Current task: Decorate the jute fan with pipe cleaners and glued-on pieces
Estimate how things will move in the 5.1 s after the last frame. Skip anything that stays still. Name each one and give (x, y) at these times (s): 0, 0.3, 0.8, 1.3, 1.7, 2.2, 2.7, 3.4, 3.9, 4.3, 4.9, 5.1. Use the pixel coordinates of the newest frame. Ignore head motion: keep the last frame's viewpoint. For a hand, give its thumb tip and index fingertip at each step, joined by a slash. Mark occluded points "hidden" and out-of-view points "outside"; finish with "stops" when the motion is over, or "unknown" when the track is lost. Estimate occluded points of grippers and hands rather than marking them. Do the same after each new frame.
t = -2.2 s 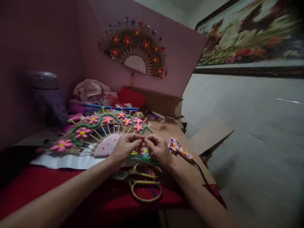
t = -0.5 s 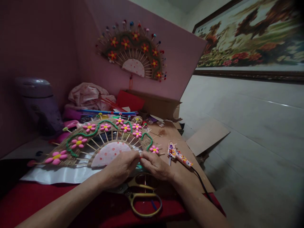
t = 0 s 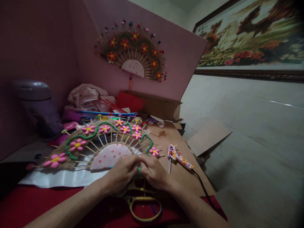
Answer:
floral-patterned hot glue gun: (179, 157) (179, 157) (179, 157) (179, 157) (179, 157) (179, 157) (179, 157) (179, 157) (179, 157) (176, 157) (183, 162) (175, 173)
left hand: (138, 163)/(138, 170) (138, 160)/(139, 166) (138, 154)/(138, 158) (137, 157)/(136, 163) (137, 159)/(136, 164) (138, 155)/(136, 162) (139, 151)/(137, 157) (138, 152)/(137, 158) (138, 149)/(137, 155) (136, 148)/(136, 146) (138, 153)/(137, 147) (139, 155)/(139, 149)
right hand: (142, 164)/(140, 169) (142, 160)/(141, 165) (151, 138)/(150, 142) (148, 129)/(149, 130) (147, 132)/(151, 131) (151, 128)/(151, 129) (151, 128)/(146, 129) (150, 127)/(144, 125) (161, 128)/(156, 126) (177, 161)/(174, 148) (182, 165)/(178, 156) (172, 175)/(172, 176)

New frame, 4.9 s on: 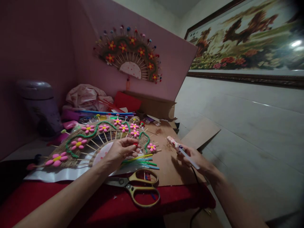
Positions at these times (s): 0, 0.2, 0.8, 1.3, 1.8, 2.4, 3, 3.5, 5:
floral-patterned hot glue gun: (177, 149) (171, 153) (160, 157) (159, 158) (159, 157) (160, 157) (160, 157) (160, 157) (173, 150)
left hand: (139, 147)/(137, 142) (139, 149)/(139, 144) (141, 149)/(140, 148) (141, 150)/(141, 148) (142, 150)/(141, 150) (141, 151)/(141, 150) (142, 151)/(142, 150) (142, 151)/(141, 150) (142, 150)/(139, 150)
right hand: (177, 156)/(173, 150) (169, 164)/(168, 166) (157, 164)/(154, 176) (156, 164)/(154, 177) (155, 164)/(154, 176) (156, 163)/(154, 176) (156, 163)/(152, 175) (156, 163)/(152, 174) (171, 152)/(170, 148)

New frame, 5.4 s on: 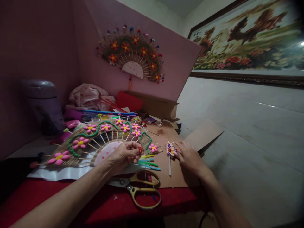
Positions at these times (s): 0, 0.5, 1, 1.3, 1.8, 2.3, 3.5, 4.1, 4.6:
small red pipe-cleaner piece: (141, 149) (140, 148) (140, 147) (141, 147) (157, 129) (152, 127) stops
left hand: (142, 151)/(141, 150) (140, 149)/(141, 147) (140, 150)/(140, 148) (141, 150)/(140, 149) (138, 145)/(137, 148) (135, 147)/(136, 149) (138, 145)/(135, 151) stops
right hand: (175, 150)/(172, 145) (140, 152)/(141, 146) (141, 150)/(141, 146) (141, 150)/(140, 148) (157, 130)/(158, 130) (152, 128)/(151, 129) (151, 129)/(150, 129) stops

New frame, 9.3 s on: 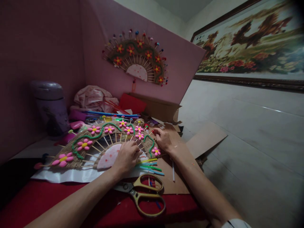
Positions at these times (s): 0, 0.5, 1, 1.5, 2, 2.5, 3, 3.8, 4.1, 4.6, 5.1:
left hand: (141, 151)/(139, 155) (141, 151)/(139, 156) (141, 151)/(139, 156) (141, 152)/(139, 156) (141, 152)/(139, 156) (141, 152)/(139, 156) (141, 152)/(139, 156) (140, 152)/(139, 156) (141, 151)/(139, 156) (122, 130)/(124, 135) (134, 139)/(129, 149)
right hand: (157, 134)/(152, 131) (157, 133)/(152, 130) (157, 133)/(153, 129) (157, 133)/(152, 130) (160, 132)/(155, 128) (157, 134)/(152, 129) (157, 134)/(152, 130) (157, 133)/(152, 130) (161, 129)/(159, 126) (166, 138)/(166, 142) (151, 161)/(151, 165)

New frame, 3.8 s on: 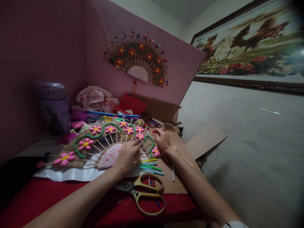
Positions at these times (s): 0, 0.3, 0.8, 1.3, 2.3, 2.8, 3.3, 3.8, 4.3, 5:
left hand: (141, 152)/(139, 156) (141, 151)/(140, 156) (123, 129)/(125, 134) (135, 139)/(129, 149) (141, 151)/(137, 158) (136, 147)/(136, 153) (134, 145)/(135, 148) (135, 143)/(135, 146) (140, 157)/(140, 161) (137, 158)/(138, 163)
right hand: (157, 134)/(153, 130) (161, 130)/(159, 126) (167, 138)/(166, 141) (152, 160)/(152, 165) (150, 155)/(153, 160) (152, 153)/(151, 156) (151, 161)/(148, 163) (152, 160)/(149, 161) stops

